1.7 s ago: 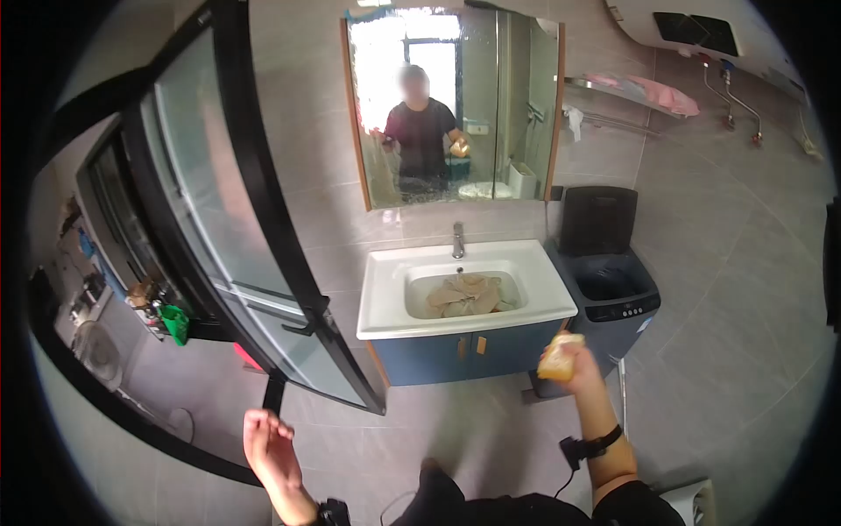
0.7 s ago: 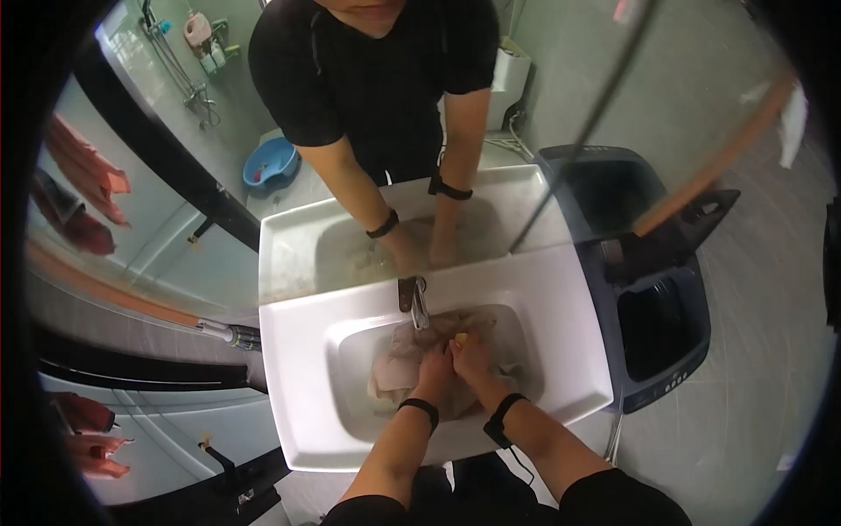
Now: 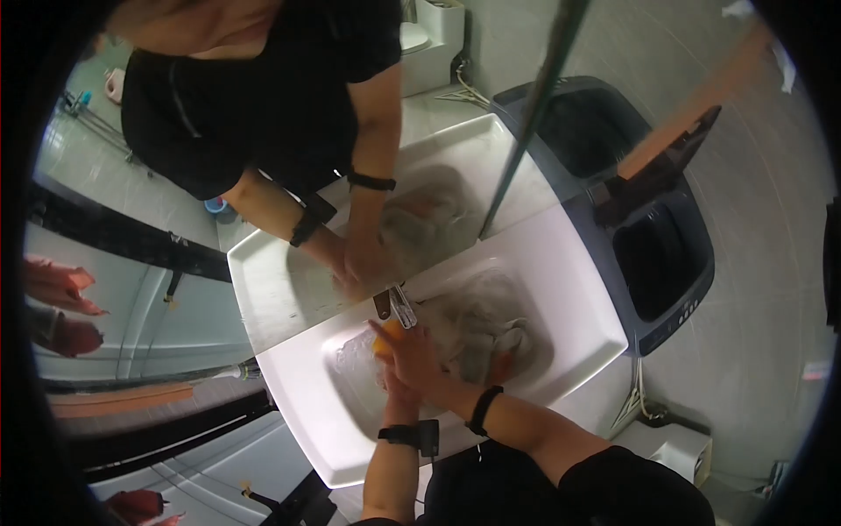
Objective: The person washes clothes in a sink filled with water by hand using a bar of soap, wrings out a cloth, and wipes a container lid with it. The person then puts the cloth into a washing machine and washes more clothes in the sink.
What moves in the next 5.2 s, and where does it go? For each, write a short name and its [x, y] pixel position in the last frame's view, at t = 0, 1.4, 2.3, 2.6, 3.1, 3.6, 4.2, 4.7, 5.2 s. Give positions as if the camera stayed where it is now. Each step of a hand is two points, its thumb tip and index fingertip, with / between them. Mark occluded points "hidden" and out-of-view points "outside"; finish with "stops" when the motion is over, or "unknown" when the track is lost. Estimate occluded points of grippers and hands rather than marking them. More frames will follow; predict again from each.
yellow soap bar: [386, 338] [412, 340] hidden hidden [453, 311] [411, 327] [503, 241] [523, 259] [523, 259]
beige cloth: [427, 345] [422, 361] [421, 355] [438, 360] [432, 353] [432, 373] [420, 359] stops
left hand: [394, 343]/[409, 331] [392, 354]/[386, 346] [413, 355]/[401, 334] [425, 353]/[420, 347] [417, 334]/[410, 332] [401, 332]/[418, 331] [408, 355]/[388, 342] [397, 358]/[403, 356] [393, 351]/[409, 342]
right hand: [381, 358]/[377, 329] [414, 360]/[405, 341] [410, 339]/[404, 326] [439, 327]/[439, 314] [441, 316]/[454, 303] [404, 335]/[409, 311] [473, 247]/[461, 224] [400, 350]/[404, 350] [389, 352]/[396, 348]

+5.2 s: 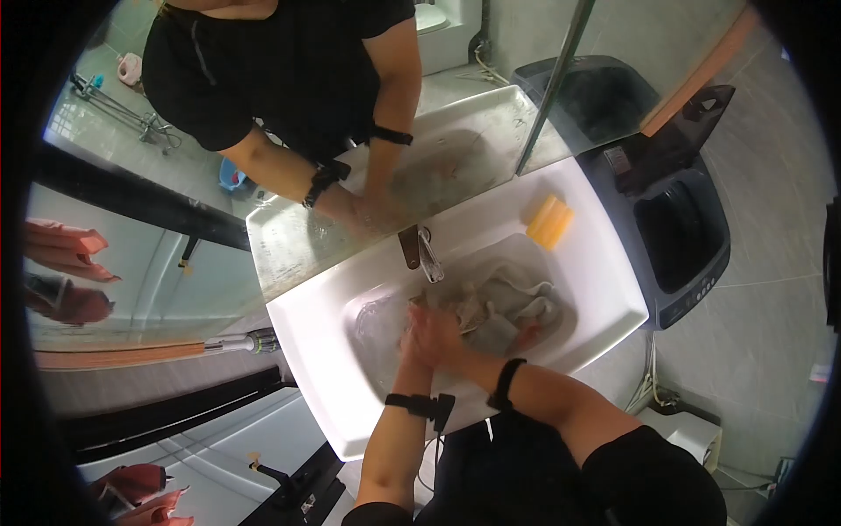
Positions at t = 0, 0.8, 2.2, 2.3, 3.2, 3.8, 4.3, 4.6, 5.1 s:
beige cloth: [444, 329] [413, 340] [439, 335] [445, 336] [441, 338] [451, 348] [461, 357] [437, 348] [434, 354]
left hand: [416, 315]/[432, 307] [361, 319]/[375, 312] [407, 318]/[420, 310] [418, 319]/[431, 312] [400, 308]/[397, 306] [416, 314]/[407, 302] [408, 340]/[389, 324] [410, 338]/[407, 329] [413, 347]/[410, 339]
right hand: [414, 312]/[422, 309] [425, 319]/[426, 307] [399, 330]/[410, 324] [406, 316]/[419, 315] [412, 316]/[411, 303] [413, 314]/[414, 305] [449, 313]/[445, 306] [429, 321]/[426, 300] [430, 343]/[435, 338]

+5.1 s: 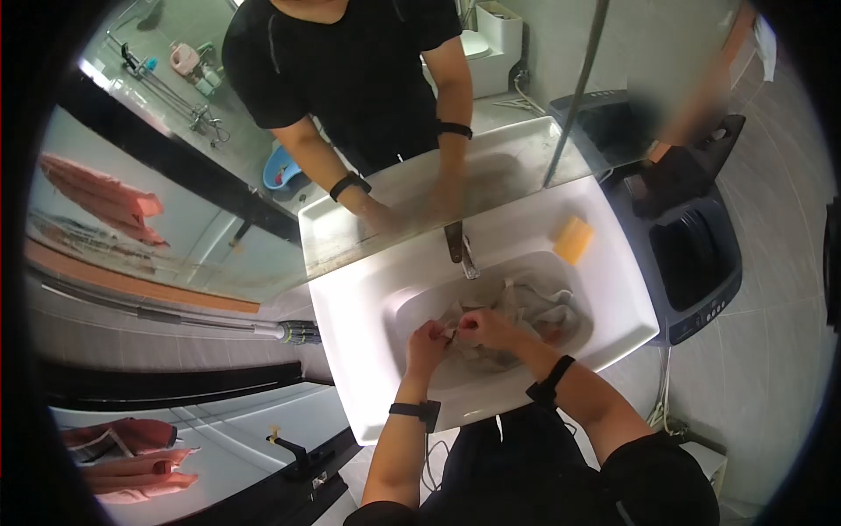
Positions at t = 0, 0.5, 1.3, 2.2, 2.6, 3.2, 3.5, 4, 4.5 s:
beige cloth: [463, 345] [463, 343] [466, 345] [471, 342] [472, 342] [444, 322] [435, 318] [456, 328] [459, 334]
left hand: [445, 336]/[443, 329] [443, 334]/[436, 326] [444, 328]/[444, 330] [451, 332]/[446, 318] [451, 329]/[450, 319] [433, 306]/[433, 296] [392, 304]/[418, 292] [468, 319]/[469, 309] [447, 312]/[465, 308]
right hand: [460, 334]/[465, 331] [459, 328]/[462, 326] [455, 326]/[459, 323] [463, 327]/[466, 320] [462, 334]/[466, 324] [470, 322]/[463, 301] [486, 323]/[478, 310] [463, 324]/[460, 312] [475, 317]/[462, 306]

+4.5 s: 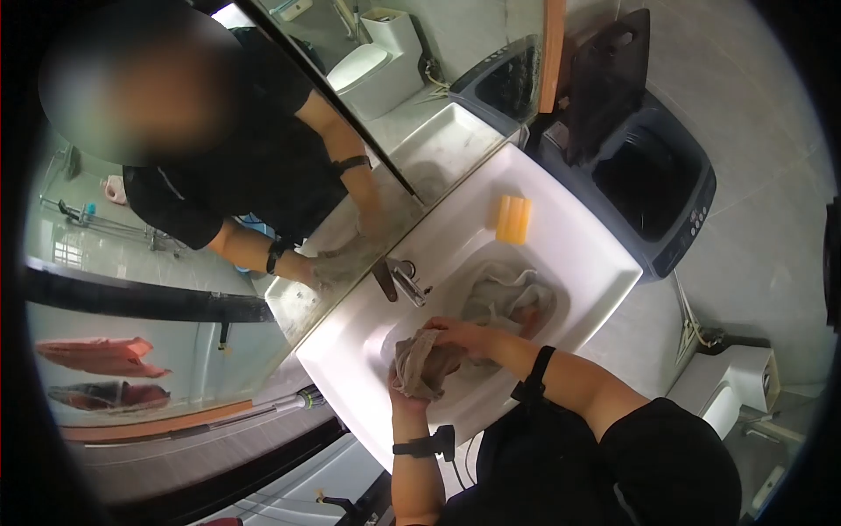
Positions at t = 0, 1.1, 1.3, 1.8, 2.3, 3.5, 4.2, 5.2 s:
beige cloth: [424, 363] [430, 378] [494, 376] [707, 479] outside [714, 514] hidden hidden
left hand: [404, 348]/[421, 337] [410, 359]/[426, 353] [465, 377]/[481, 361] [739, 421]/[741, 405] [742, 498]/[741, 496] [729, 510]/[728, 509] [728, 510]/[727, 509] outside
right hand: [432, 342]/[420, 334] [424, 367]/[421, 364] [504, 374]/[483, 369] [703, 490]/[712, 471] outside [716, 512]/[711, 518] [709, 494]/[707, 494] [667, 402]/[664, 393]

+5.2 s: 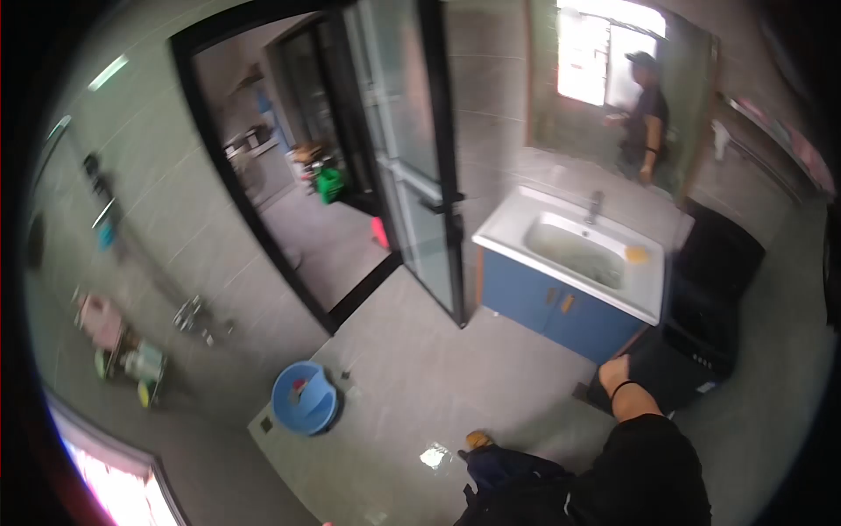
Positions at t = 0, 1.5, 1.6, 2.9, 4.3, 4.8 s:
yellow soap bar: [636, 254] [604, 250] [583, 246] [587, 242] [638, 258] [638, 258]
gray towel: [578, 256] [582, 260] [593, 261] [603, 246] [593, 257] [599, 259]
left hand: outside/[328, 523] [572, 237]/[580, 244] [572, 236]/[583, 242] [577, 226]/[589, 237] [567, 246]/[570, 250] [567, 244]/[573, 251]
right hand: [609, 372]/[610, 372] [603, 245]/[610, 238] [584, 241]/[591, 236] [584, 234]/[592, 232] [579, 227]/[582, 229] [586, 227]/[584, 234]

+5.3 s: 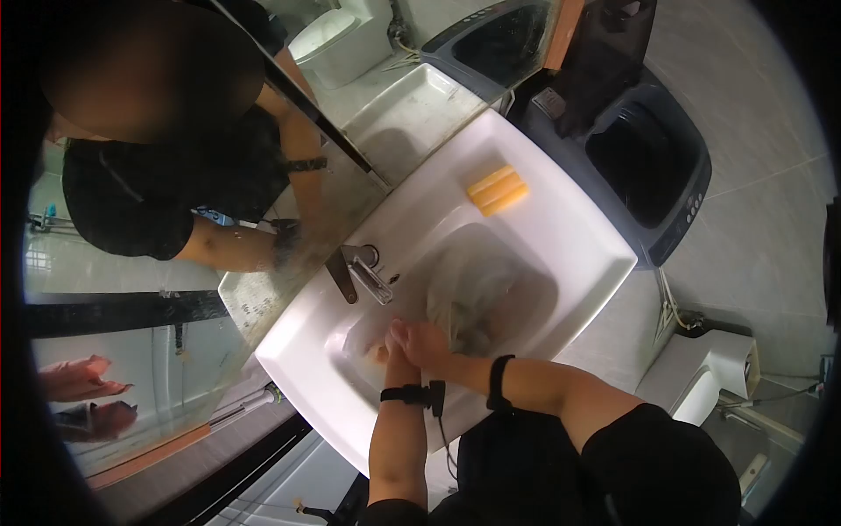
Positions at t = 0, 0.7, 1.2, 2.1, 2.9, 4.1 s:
gray towel: [463, 300] [422, 314] [425, 337] stops
left hand: [403, 313]/[421, 300] [362, 314]/[360, 313] [341, 337]/[336, 333] [383, 340]/[385, 334] [512, 388]/[505, 368] [520, 398]/[531, 405]
right hand: [396, 325]/[402, 325] [414, 355]/[405, 351] [405, 437]/[394, 428] [417, 353]/[409, 342] [454, 260]/[450, 254] [444, 306]/[434, 299]

